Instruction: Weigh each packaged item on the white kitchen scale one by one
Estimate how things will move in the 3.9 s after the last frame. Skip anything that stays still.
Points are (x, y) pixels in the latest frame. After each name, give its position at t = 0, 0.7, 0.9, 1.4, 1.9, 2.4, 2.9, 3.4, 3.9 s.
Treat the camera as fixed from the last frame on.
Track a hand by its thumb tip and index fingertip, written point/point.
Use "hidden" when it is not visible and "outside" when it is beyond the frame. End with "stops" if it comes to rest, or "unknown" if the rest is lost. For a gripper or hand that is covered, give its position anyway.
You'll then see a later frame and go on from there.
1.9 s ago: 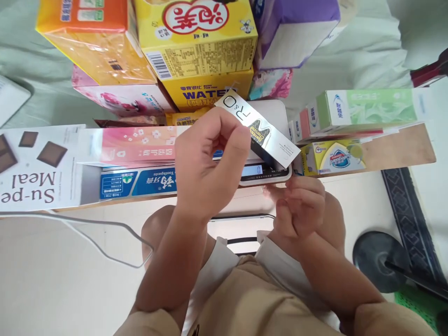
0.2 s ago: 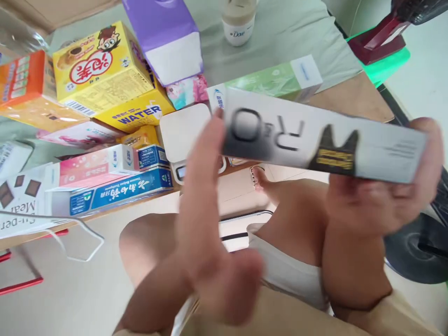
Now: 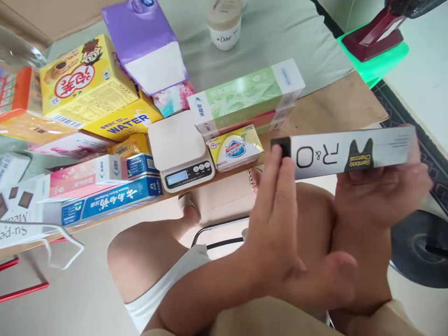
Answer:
white and black R&O toothpaste box: (343, 154) (303, 133) (290, 136) stops
pink floral toothpaste box: (84, 179) (84, 179) (84, 179) (84, 179) (84, 179) (88, 184) (127, 153) (102, 169) (102, 169)
left hand: (378, 281)/(300, 160) (325, 209)/(296, 156) (280, 184)/(284, 179) (264, 183)/(270, 176) (40, 219)/(51, 212) (45, 208)/(31, 193) unknown
right hand: (400, 163)/(382, 137) (325, 146)/(336, 128) (321, 148)/(336, 125) (321, 156)/(330, 137) (253, 194)/(255, 195) (112, 193)/(83, 176) (161, 192)/(146, 177) (158, 196)/(148, 184) (168, 189)/(154, 181)

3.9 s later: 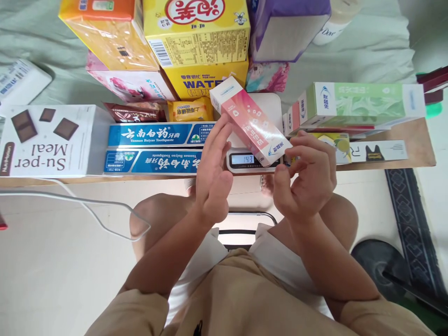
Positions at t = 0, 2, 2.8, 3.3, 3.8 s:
pink floral toothpaste box: (250, 121) (416, 145) (379, 146) stops
blue Yunnan Baiyao toothpaste box: (158, 162) (158, 162) (158, 162) (158, 162) (175, 168)
left hand: (227, 173)/(236, 123) (375, 192)/(360, 180) (365, 182)/(358, 173) (220, 168)/(236, 165) (119, 150)/(130, 147)
right hand: (278, 166)/(283, 153) outside/(443, 131) outside/(445, 127) (269, 180)/(270, 174) (193, 175)/(191, 156)

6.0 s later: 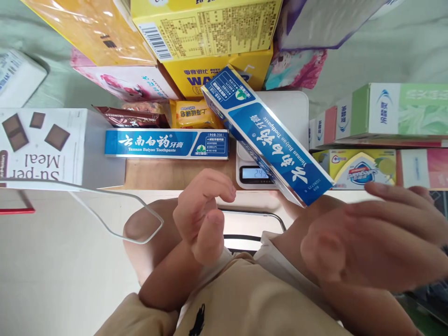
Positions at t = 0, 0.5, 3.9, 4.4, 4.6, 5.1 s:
blue Yunnan Baiyao toothpaste box: (267, 136) (262, 137) (395, 130) (391, 130) (447, 163) (447, 163)
left hand: (218, 210)/(241, 207) (216, 210)/(237, 213) (353, 176)/(321, 140) (349, 181)/(315, 132) (388, 219)/(381, 151) (127, 175)/(142, 162)

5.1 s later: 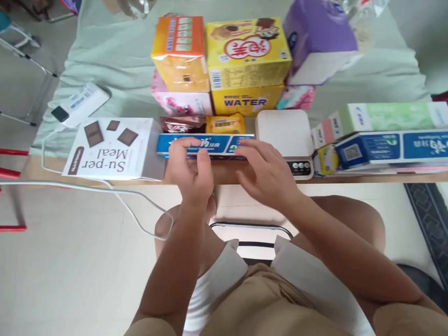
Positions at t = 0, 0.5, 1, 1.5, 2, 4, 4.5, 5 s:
blue Yunnan Baiyao toothpaste box: (206, 146) (191, 156) (286, 150) (271, 128) (280, 136) outside (441, 129) (414, 145)
left hand: (199, 151)/(201, 149) (140, 170)/(154, 166) (230, 154)/(229, 160) (232, 154)/(233, 159) (240, 154)/(241, 157) outside/(438, 127) (414, 162)/(375, 120) (273, 118)/(249, 130)
right hand: (241, 169)/(233, 153) (216, 175)/(210, 153) (283, 167)/(292, 144) (273, 146)/(274, 126) (315, 212)/(322, 200) outside outside unknown

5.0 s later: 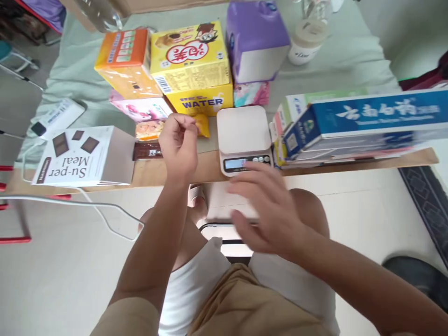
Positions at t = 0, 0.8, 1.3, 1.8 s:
yellow soap packet: (201, 125) (192, 138) (228, 129) (225, 129)
left hand: (196, 118)/(191, 130) (152, 126)/(156, 139) (184, 121)/(186, 139) (203, 118)/(205, 126)

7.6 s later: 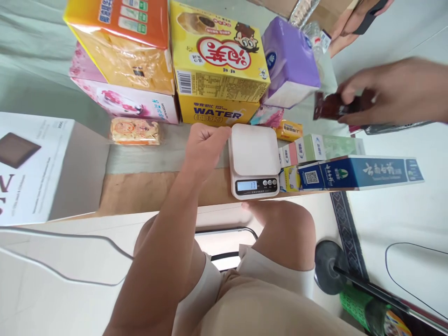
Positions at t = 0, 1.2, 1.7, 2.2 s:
clear-wrapped orange pastry snack: (135, 132) (109, 139) (251, 139) (264, 150)
left hand: (242, 125)/(202, 151) (82, 133)/(95, 188) (100, 134)/(107, 190) (191, 136)/(169, 176)

